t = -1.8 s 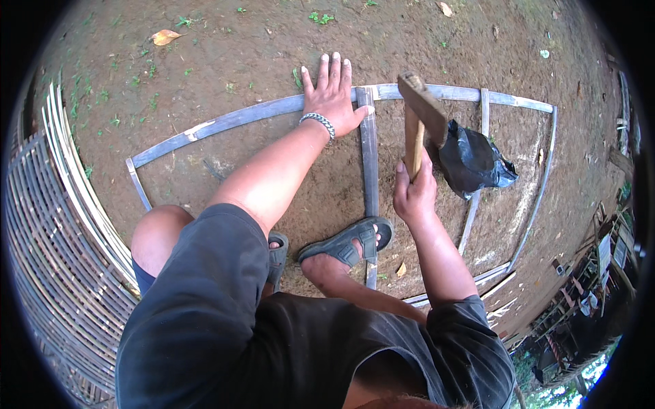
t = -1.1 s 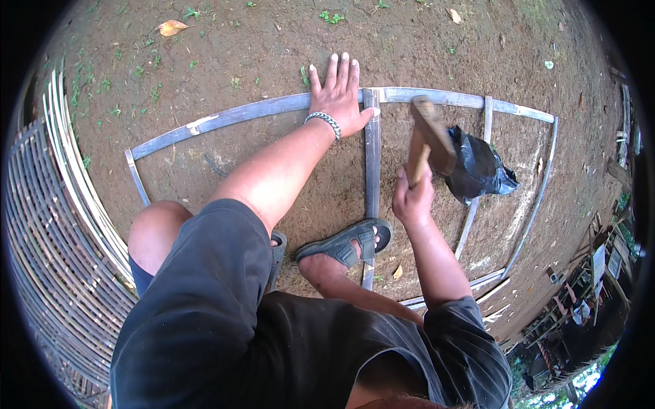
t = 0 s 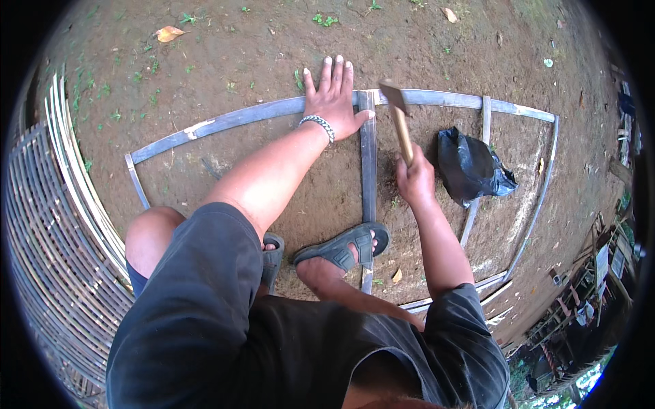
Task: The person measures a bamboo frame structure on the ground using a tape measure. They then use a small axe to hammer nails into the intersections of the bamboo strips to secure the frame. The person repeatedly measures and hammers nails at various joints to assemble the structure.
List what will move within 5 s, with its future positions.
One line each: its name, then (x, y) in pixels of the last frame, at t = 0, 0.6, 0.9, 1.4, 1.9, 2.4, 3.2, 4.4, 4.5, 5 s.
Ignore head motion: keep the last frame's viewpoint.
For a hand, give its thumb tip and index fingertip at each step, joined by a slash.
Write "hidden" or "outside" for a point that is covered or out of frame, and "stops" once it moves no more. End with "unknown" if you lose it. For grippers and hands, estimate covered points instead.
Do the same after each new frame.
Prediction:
small axe with wooden handle: (400, 125) (387, 120) (400, 122) (412, 266) (341, 261) (336, 258) (338, 277) stops
green tape measure: hidden hidden hidden hidden (256, 175) (256, 175) (339, 253) (292, 351) (287, 350) (293, 330)
right hand: (401, 156)/(406, 141) (404, 154)/(408, 143) (406, 161)/(410, 151) (413, 299)/(419, 291) (340, 291)/(353, 283) (337, 285)/(352, 279) (329, 289)/(364, 271) (254, 319)/(271, 317) (246, 317)/(262, 316) (281, 322)/(294, 319)

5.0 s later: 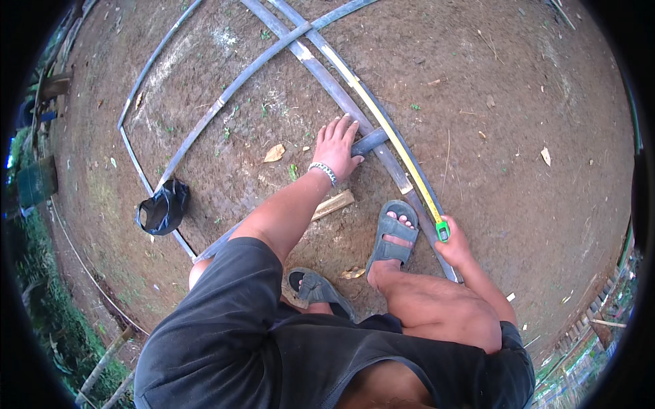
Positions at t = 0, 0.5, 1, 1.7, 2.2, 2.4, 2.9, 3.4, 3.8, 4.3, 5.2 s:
green tape measure: (443, 231) (443, 216) (444, 211) (438, 203) stops
left hand: (360, 158)/(355, 122) (365, 157)/(377, 106) (367, 157)/(379, 106) unknown
right hand: (439, 243)/(444, 217) (441, 228)/(444, 202) (441, 224)/(442, 199) (434, 216)/(435, 191) stops

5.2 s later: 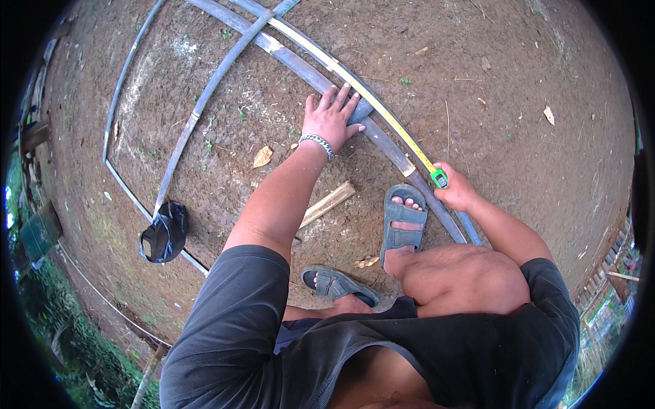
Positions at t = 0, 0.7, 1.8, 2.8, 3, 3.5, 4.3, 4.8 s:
small axe with wooden handle: (323, 204) (323, 204) (323, 204) (323, 204) (313, 215) (310, 214) (307, 231) (398, 80)
green tape measure: (440, 179) (453, 174) hidden (480, 136) stops
left hand: (361, 126)/(355, 94) (362, 130)/(342, 94) (292, 181)/(258, 170) (174, 216)/(175, 217) (173, 215)/(174, 217) (170, 219)/(172, 221) (153, 227)/(151, 227) (332, 129)/(330, 127)
right hand: (437, 191)/(436, 166) (448, 185)/(448, 161) (418, 121)/(407, 80) (332, 224)/(319, 209) (320, 225)/(309, 211) (318, 216)/(312, 210) (317, 241)/(311, 225) (377, 100)/(401, 88)

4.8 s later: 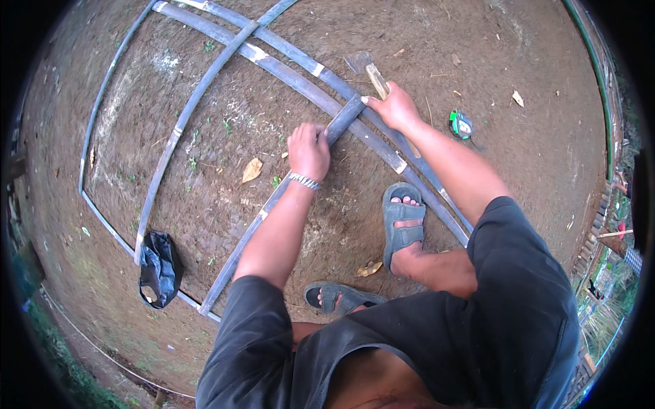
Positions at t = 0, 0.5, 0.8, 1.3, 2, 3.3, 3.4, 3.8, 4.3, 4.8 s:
small axe with wooden handle: (380, 85) (384, 58) (390, 51) (392, 74) (431, 95) (390, 102) (386, 104) (383, 106) (383, 108) (380, 112)
left hand: (323, 136)/(321, 133) (331, 135)/(329, 130) (330, 136)/(330, 131) (332, 128)/(330, 128) (351, 114)/(349, 108) (358, 112)/(356, 112) stops
right hand: (363, 104)/(384, 92) (357, 112)/(379, 99) (357, 111)/(379, 98) (355, 106)/(381, 98) (388, 120)/(410, 115) (391, 166)/(399, 146) stops

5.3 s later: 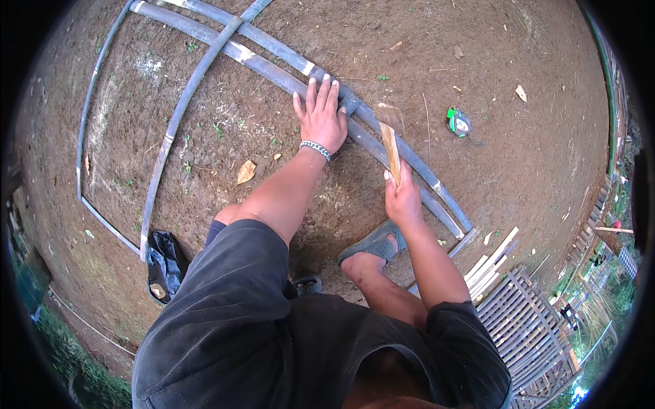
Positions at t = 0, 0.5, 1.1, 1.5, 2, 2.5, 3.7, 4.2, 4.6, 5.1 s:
small axe with wooden handle: (390, 145) (386, 142) (390, 131) (394, 138) (381, 130) (375, 130) (382, 150) (369, 132) (379, 137) (394, 130)
right hand: (388, 177)/(398, 156) (384, 168)/(392, 147) (384, 159)/(396, 140) (384, 160)/(392, 139) (384, 159)/(389, 139) (392, 158)/(394, 138) (366, 176)/(376, 166) (368, 163)/(379, 144) (370, 163)/(382, 144) (386, 158)/(398, 143)

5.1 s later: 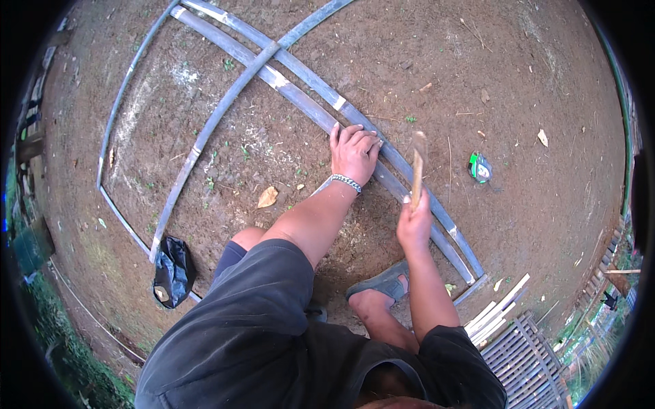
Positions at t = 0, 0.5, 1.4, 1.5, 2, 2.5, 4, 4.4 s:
small axe with wooden handle: (418, 172) (443, 196) (443, 191) (444, 191) (442, 191) (442, 191) (446, 186) (446, 187)
short gray bamboo strip: (315, 19) (318, 14) (329, 10) (328, 12) (392, 24) (399, 45) (378, 57) (381, 57)
left hand: (377, 145)/(375, 142) (294, 27)/(290, 16) (306, 30)/(289, 25) (308, 29)/(290, 24) (372, 56)/(354, 51) (370, 77)/(361, 63) (365, 80)/(388, 84) (362, 79)/(383, 88)
right hand: (407, 199)/(420, 185) (428, 218)/(440, 212) (428, 210)/(439, 209) (429, 210)/(438, 209) (426, 211)/(436, 210) (427, 211)/(437, 207) (427, 202)/(434, 196) (427, 203)/(435, 196)

